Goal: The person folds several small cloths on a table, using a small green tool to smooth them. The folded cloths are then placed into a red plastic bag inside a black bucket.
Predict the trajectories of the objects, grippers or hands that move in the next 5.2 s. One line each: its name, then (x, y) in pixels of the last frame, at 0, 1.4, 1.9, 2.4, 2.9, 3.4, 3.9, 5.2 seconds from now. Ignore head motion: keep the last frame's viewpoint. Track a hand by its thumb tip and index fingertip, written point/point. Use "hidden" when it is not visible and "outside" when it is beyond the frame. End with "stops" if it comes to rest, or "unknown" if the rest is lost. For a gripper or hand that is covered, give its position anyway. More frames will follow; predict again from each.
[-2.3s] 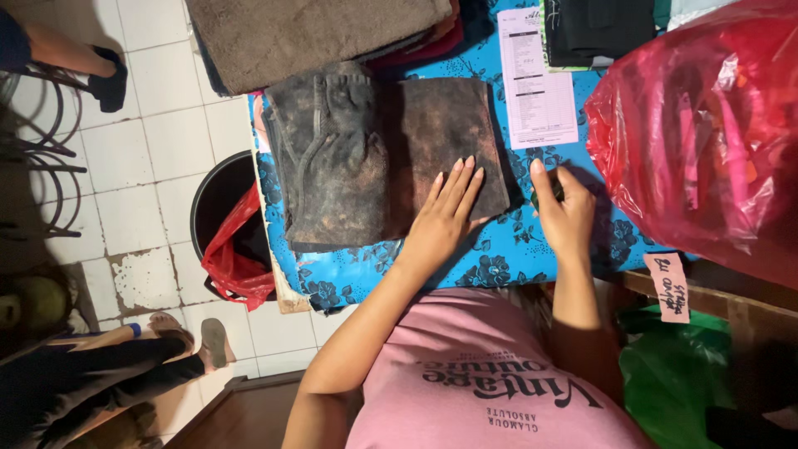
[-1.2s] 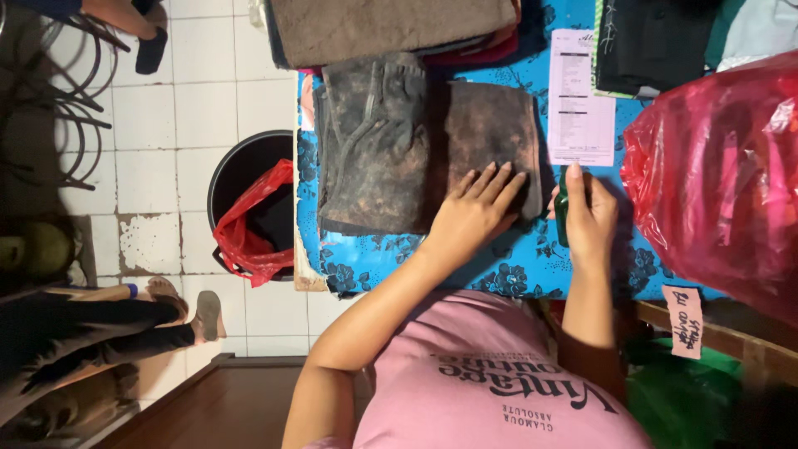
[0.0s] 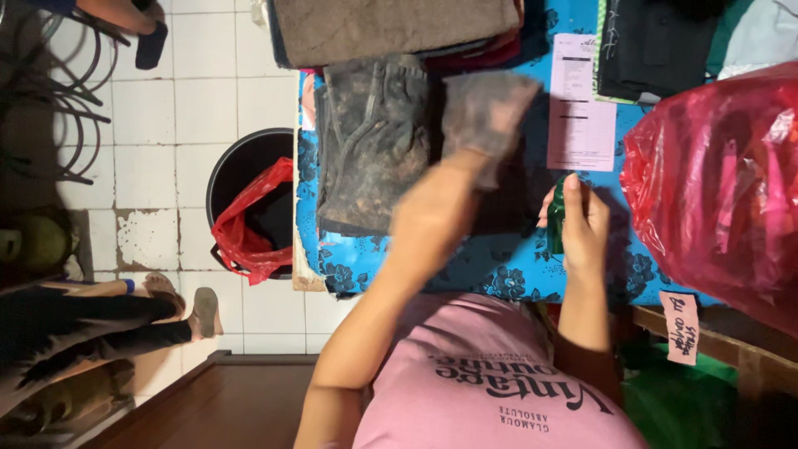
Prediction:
small green spray bottle: (556, 221) (483, 154) (471, 147) (541, 174) (562, 161) (560, 200) (531, 188) (464, 152)
stack of folded dark gray towels: (418, 152) (419, 158) (413, 156) (443, 152) (453, 152) (460, 152) (431, 145) (401, 143)
orange-stained towel: (484, 125) (381, 137) (360, 134) (410, 134) (409, 136) (409, 136) (409, 136) (309, 131)
left hand: (464, 198)/(472, 163) (389, 224)/(345, 175) (356, 214)/(317, 178) (441, 226)/(403, 178) (509, 242)/(527, 210) (494, 210)/(519, 177) (369, 215)/(370, 180) (305, 200)/(309, 177)
right hand: (574, 179)/(552, 198) (467, 133)/(472, 156) (444, 130)/(470, 152) (519, 155)/(540, 178) (547, 137)/(556, 159) (582, 164)/(559, 182) (542, 151)/(528, 170) (437, 139)/(451, 157)

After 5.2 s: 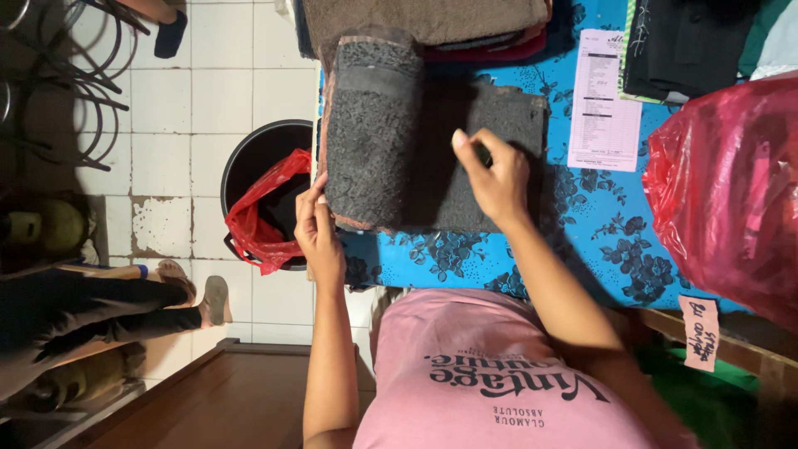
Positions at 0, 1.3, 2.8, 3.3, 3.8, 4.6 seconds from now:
small green spray bottle: (481, 153) (540, 206) (562, 205) (527, 184) (472, 151) (484, 148)
stack of folded dark gray towels: (418, 143) (455, 144) (444, 145) (425, 153) (416, 148) (411, 146)
orange-stained towel: (327, 131) (387, 127) (387, 127) (346, 131) (340, 127) (321, 123)
left hand: (321, 199)/(325, 177) (394, 214)/(402, 185) (514, 211)/(531, 179) (351, 200)/(348, 194) (337, 195)/(338, 194) (314, 193)/(323, 197)
right hand: (455, 140)/(468, 159) (518, 193)/(532, 207) (581, 166)/(559, 184) (528, 147)/(520, 167) (443, 133)/(459, 146) (466, 128)/(471, 149)

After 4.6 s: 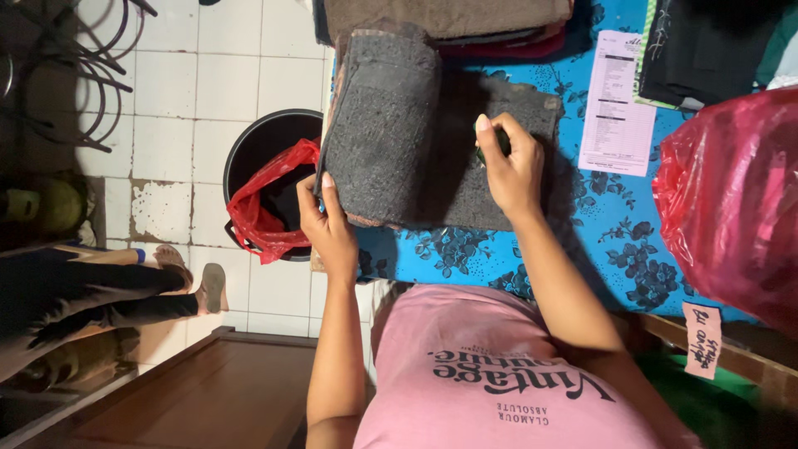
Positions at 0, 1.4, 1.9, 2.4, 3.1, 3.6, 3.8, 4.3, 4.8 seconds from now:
small green spray bottle: (497, 142) (564, 210) (587, 216) (586, 220) (483, 164) (487, 152) (484, 164) (484, 184) (522, 150)
stack of folded dark gray towels: (424, 137) (458, 140) (459, 136) (452, 134) (432, 136) (422, 134) (419, 134) (418, 132) (430, 138)
orange-stained towel: (333, 110) (378, 118) (391, 119) (391, 119) (377, 107) (352, 104) (345, 106) (345, 103) (354, 105)
left hand: (324, 180)/(333, 184) (390, 177)/(378, 178) (555, 245)/(561, 187) (525, 207)/(530, 183) (382, 179)/(370, 175) (342, 173)/(340, 172) (332, 174)/(332, 173) (328, 176)/(331, 173) (338, 178)/(339, 176)
right hand: (481, 121)/(484, 143) (545, 192)/(561, 212) (603, 188)/(588, 204) (613, 181)/(581, 201) (460, 148)/(473, 160) (465, 134)/(475, 149) (463, 145)/(469, 163) (459, 172)/(470, 182) (505, 129)/(514, 147)

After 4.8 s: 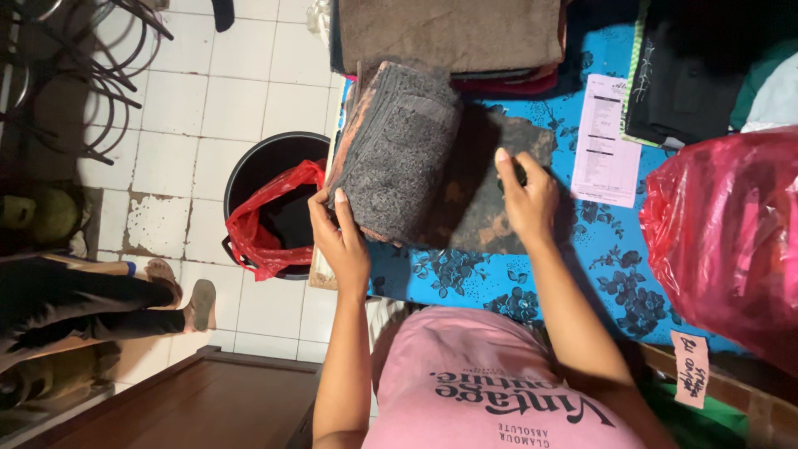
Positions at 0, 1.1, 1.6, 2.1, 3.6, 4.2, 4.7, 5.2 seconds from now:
small green spray bottle: (515, 175) (599, 205) (593, 228) (592, 226) (517, 183) (583, 216) (671, 274) (671, 274)
stack of folded dark gray towels: (426, 160) (453, 157) (448, 158) (429, 147) (407, 146) (416, 144) (437, 155) (450, 163)
orange-stained towel: (355, 125) (390, 137) (390, 137) (390, 137) (362, 122) (379, 122) (417, 133) (432, 148)
left hand: (337, 193)/(337, 192) (522, 256)/(543, 214) (525, 226)/(540, 198) (429, 193)/(433, 169) (364, 167)/(340, 160) (398, 172)/(377, 163) (364, 194)/(359, 180) (356, 206)/(360, 189)
right hand: (499, 154)/(507, 171) (584, 181)/(581, 188) (613, 188)/(590, 204) (612, 184)/(588, 199) (514, 157)/(510, 181) (560, 196)/(573, 215) (550, 219)/(579, 195) (434, 251)/(514, 180)

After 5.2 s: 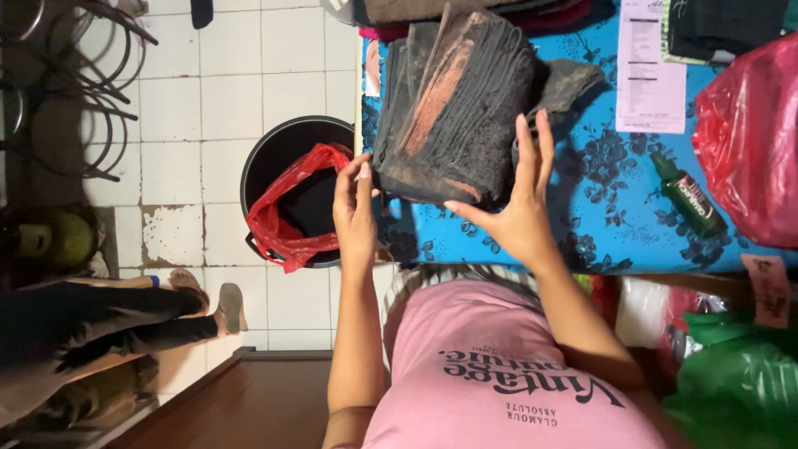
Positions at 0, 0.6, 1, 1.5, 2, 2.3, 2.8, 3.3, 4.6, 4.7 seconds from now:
stack of folded dark gray towels: (455, 112) (467, 122) (468, 121) (480, 115) (480, 114) (495, 119) (506, 104) (499, 113) (516, 135) (511, 132)
orange-stained towel: (435, 100) (427, 96) (443, 93) (443, 93) (443, 93) (443, 93) (443, 93) (443, 93) (484, 113) (484, 110)
left hand: (364, 172)/(366, 156) (458, 190)/(445, 145) (538, 242)/(546, 203) (554, 211)/(581, 175) (569, 242)/(589, 190) (569, 271)/(604, 234) (437, 192)/(441, 176) (422, 179)/(422, 155) (433, 158)/(417, 153) (424, 152)/(419, 149)
right hand: (450, 206)/(526, 116) (552, 183)/(573, 165) (547, 187)/(556, 172) (579, 109)/(613, 73) (539, 131)/(571, 72) (633, 133)/(658, 105) (499, 188)/(527, 135) (453, 185)/(482, 122) (593, 186)/(624, 167) (584, 184)/(630, 159)

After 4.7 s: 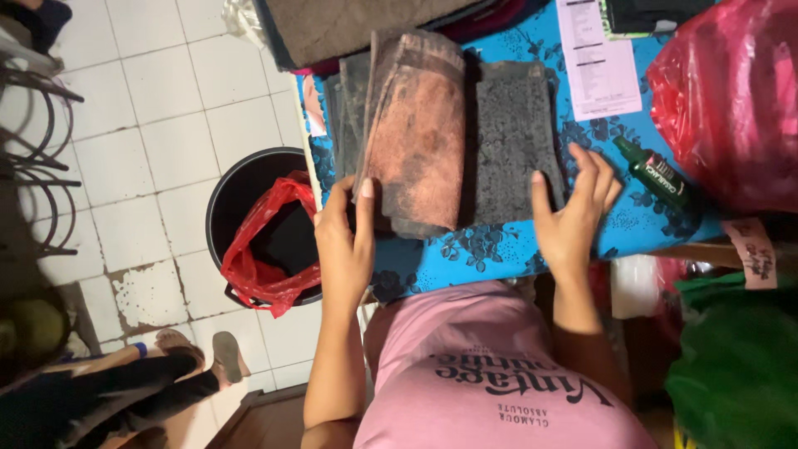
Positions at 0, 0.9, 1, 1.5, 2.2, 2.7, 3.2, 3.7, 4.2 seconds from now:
stack of folded dark gray towels: (449, 147) (432, 155) (437, 159) (459, 157) (453, 136) (451, 137) (458, 127) (467, 127) (465, 126)
orange-stained towel: (415, 135) (437, 102) (474, 103) hidden hidden hidden hidden hidden hidden
left hand: (366, 187)/(363, 182) (351, 218)/(334, 190) (381, 224)/(354, 184) (387, 216)/(365, 179) (413, 167)/(404, 119) (410, 129)/(389, 91) (390, 208)/(396, 191) (472, 231)/(474, 206) (394, 188)/(385, 165)
right hand: (532, 180)/(567, 149) (452, 212)/(479, 165) (482, 223)/(528, 185) (572, 207)/(599, 191) (515, 167)/(533, 92) (473, 136)/(475, 97) (507, 204)/(517, 164) (513, 185)/(513, 162) (570, 184)/(579, 166)

